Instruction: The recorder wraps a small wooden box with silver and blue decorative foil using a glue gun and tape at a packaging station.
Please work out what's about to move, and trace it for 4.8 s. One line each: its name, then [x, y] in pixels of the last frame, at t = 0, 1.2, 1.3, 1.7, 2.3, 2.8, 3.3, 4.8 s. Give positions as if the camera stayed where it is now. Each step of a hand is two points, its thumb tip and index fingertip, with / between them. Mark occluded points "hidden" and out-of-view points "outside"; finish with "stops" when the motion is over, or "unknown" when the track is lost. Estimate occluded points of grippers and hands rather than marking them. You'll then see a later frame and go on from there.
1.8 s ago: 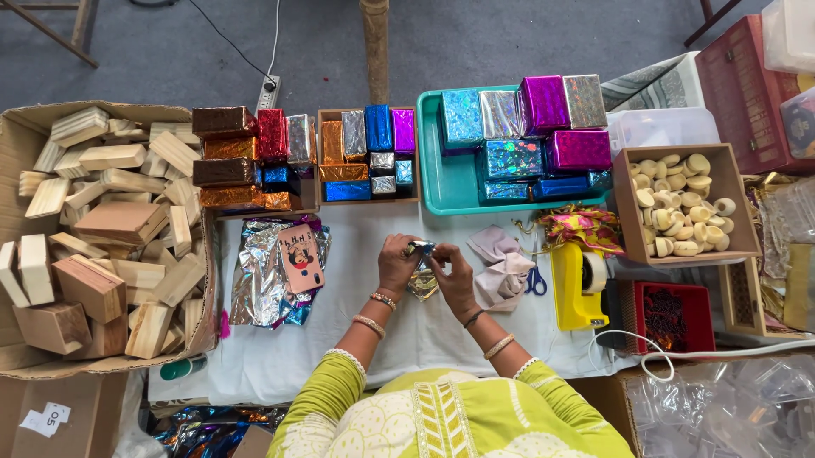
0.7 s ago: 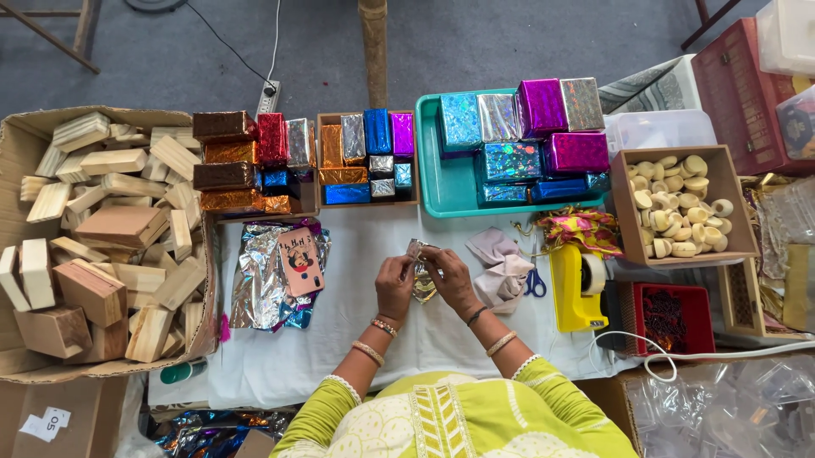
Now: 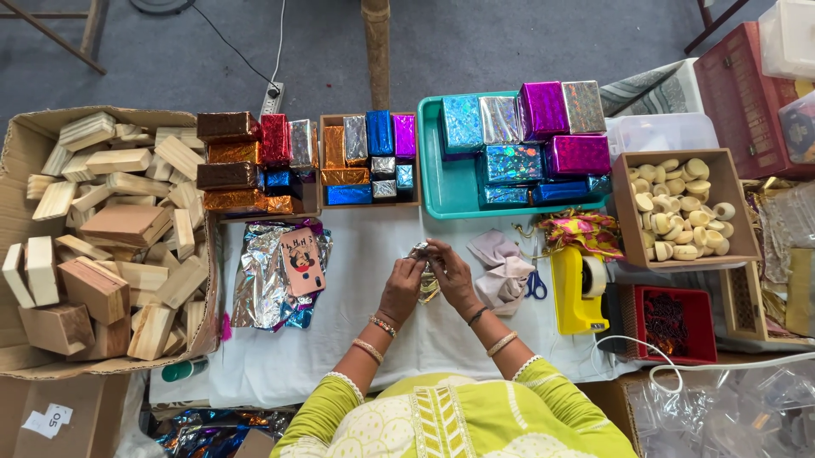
left hand: [419, 277]/[424, 257] [417, 278]/[425, 258] [416, 274]/[424, 256] [423, 273]/[405, 245] [424, 260]/[415, 234] [424, 258]/[417, 242] [422, 256]/[416, 246] [422, 278]/[427, 262]

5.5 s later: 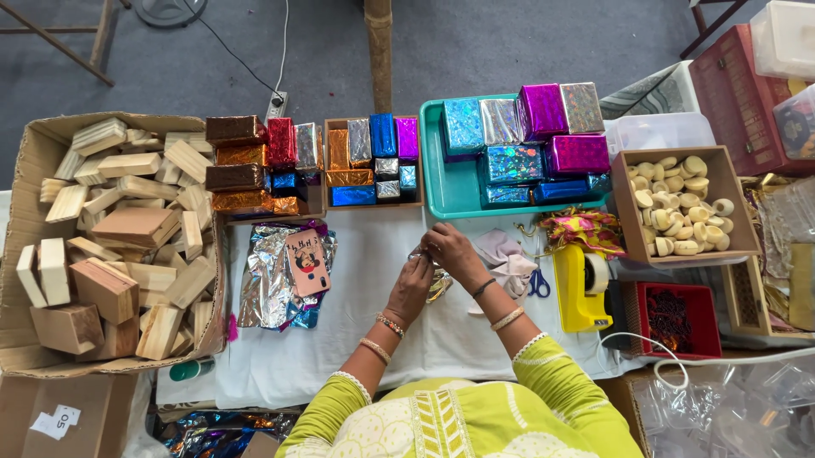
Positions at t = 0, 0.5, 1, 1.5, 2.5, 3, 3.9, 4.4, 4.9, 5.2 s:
right hand: [428, 246]/[427, 242] [425, 251]/[426, 244] [433, 256]/[431, 244] [438, 264]/[435, 258] [439, 272]/[436, 262] [441, 269]/[440, 257] [442, 266]/[441, 259] [438, 265]/[439, 253] [441, 268]/[442, 262] [449, 282]/[440, 266]

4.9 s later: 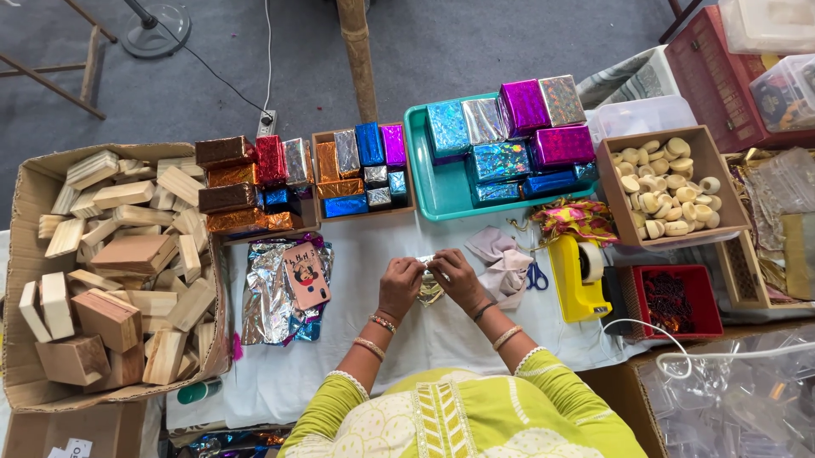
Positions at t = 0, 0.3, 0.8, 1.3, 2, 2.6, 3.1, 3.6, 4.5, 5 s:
right hand: [433, 269]/[432, 264] [442, 283]/[431, 268] [441, 282]/[429, 267] [443, 278]/[431, 260] [466, 292]/[465, 280] [608, 293]/[610, 287] [599, 291]/[596, 293] [604, 291]/[605, 292] [599, 305]/[603, 304] [599, 306]/[600, 305]

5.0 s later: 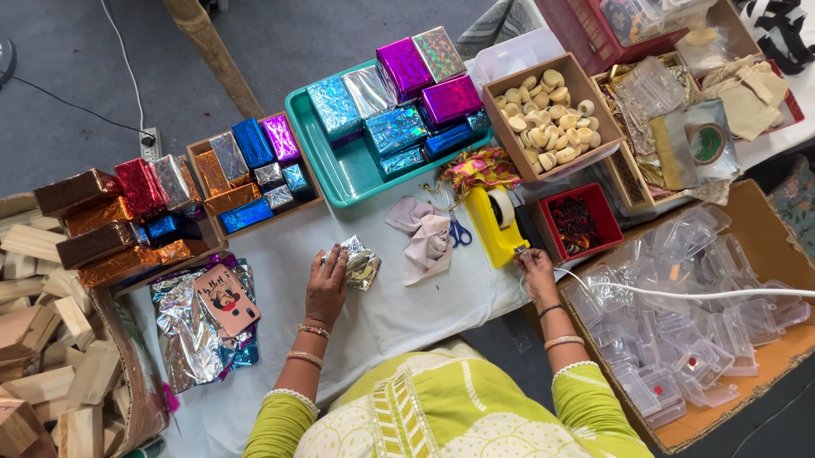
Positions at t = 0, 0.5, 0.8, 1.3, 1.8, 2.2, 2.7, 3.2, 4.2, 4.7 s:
small wooden box in silver and blue foil: [359, 263] [357, 264] [354, 266] [355, 267] [355, 267] [352, 271] [353, 266] [352, 266] [349, 254] [343, 249]
left hand: [344, 271]/[346, 251] [342, 272]/[345, 252] [340, 274]/[342, 253] [341, 275]/[341, 255] [341, 276]/[341, 257] [342, 277]/[340, 258] [342, 280]/[340, 260] [337, 278]/[337, 262] [322, 261]/[313, 253] [340, 272]/[314, 252]
right hand: [524, 251]/[526, 250] [523, 252]/[523, 252] [520, 253]/[522, 253] [477, 285]/[479, 285] [364, 255]/[369, 251] [343, 252]/[349, 247] [345, 254]/[354, 232] [354, 242]/[360, 237] [368, 281]/[366, 269] [357, 257]/[351, 231]

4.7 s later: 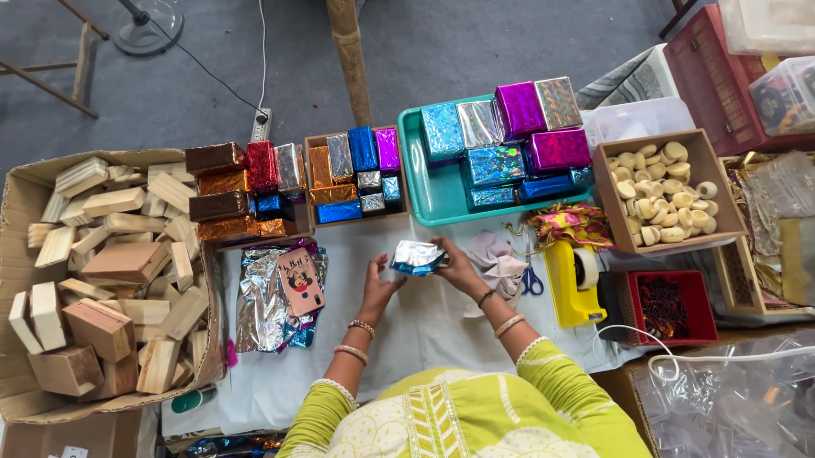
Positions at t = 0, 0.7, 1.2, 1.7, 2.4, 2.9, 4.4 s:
left hand: [405, 279]/[386, 254] [409, 250]/[406, 245] [411, 266]/[394, 237] [411, 263]/[402, 236] [413, 260]/[402, 235] [414, 255]/[401, 233] [417, 242]/[413, 230]
right hand: [427, 270]/[428, 243] [423, 268]/[425, 239] [421, 264]/[422, 240] [417, 252]/[421, 245] [429, 238]/[431, 233] [438, 230]/[445, 229] [427, 250]/[436, 231]

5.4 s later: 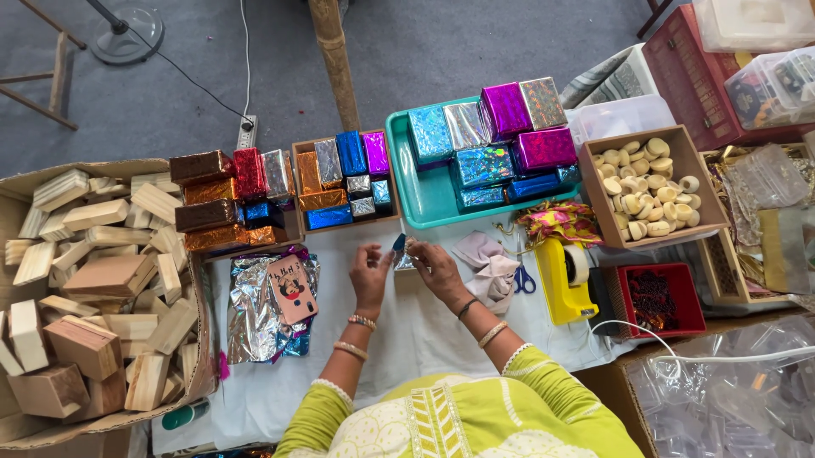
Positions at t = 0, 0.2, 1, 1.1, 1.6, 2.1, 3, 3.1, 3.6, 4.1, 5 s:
left hand: [391, 252]/[379, 248] [398, 266]/[387, 260] [407, 263]/[405, 259] [407, 267]/[407, 258] [406, 272]/[407, 261] [405, 274]/[407, 261] [405, 276]/[410, 260] [406, 276]/[410, 260] [405, 281]/[411, 259] [406, 278]/[411, 257] [398, 254]/[395, 238]
right hand: [414, 260]/[413, 248] [412, 260]/[408, 248] [412, 262]/[406, 241] [413, 264]/[406, 240] [411, 265]/[408, 232] [423, 251]/[415, 233] [405, 250]/[405, 236] [404, 252]/[404, 245] [425, 247]/[430, 242] [419, 254]/[421, 244] [413, 253]/[414, 240]

